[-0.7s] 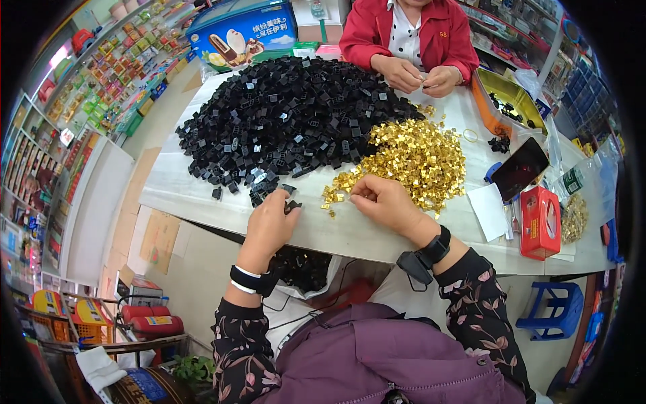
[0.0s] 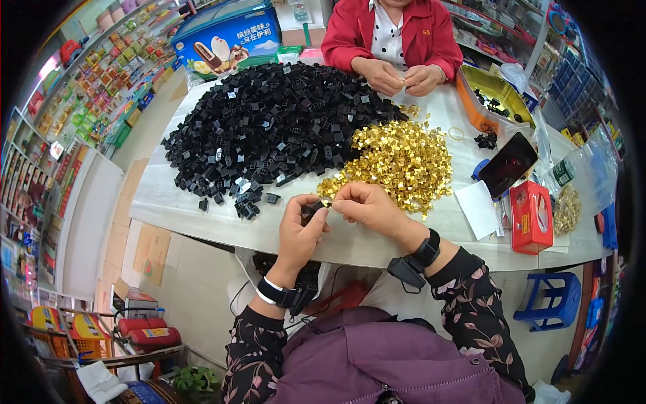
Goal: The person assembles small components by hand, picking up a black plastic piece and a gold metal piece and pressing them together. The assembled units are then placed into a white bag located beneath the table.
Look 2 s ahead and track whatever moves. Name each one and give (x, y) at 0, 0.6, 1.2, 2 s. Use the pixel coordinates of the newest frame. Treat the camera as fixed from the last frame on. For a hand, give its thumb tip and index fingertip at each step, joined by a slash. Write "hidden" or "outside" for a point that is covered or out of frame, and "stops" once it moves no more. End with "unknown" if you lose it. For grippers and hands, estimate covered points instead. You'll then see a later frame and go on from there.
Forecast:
black plastic piece: (312, 210) (320, 217) (319, 217) (297, 211)
left hand: (327, 210)/(319, 201) (332, 218)/(329, 207) (330, 215)/(328, 205) (311, 204)/(305, 191)
right hand: (336, 205)/(337, 206) (340, 208)/(341, 212) (336, 209)/(338, 211) (330, 226)/(327, 216)

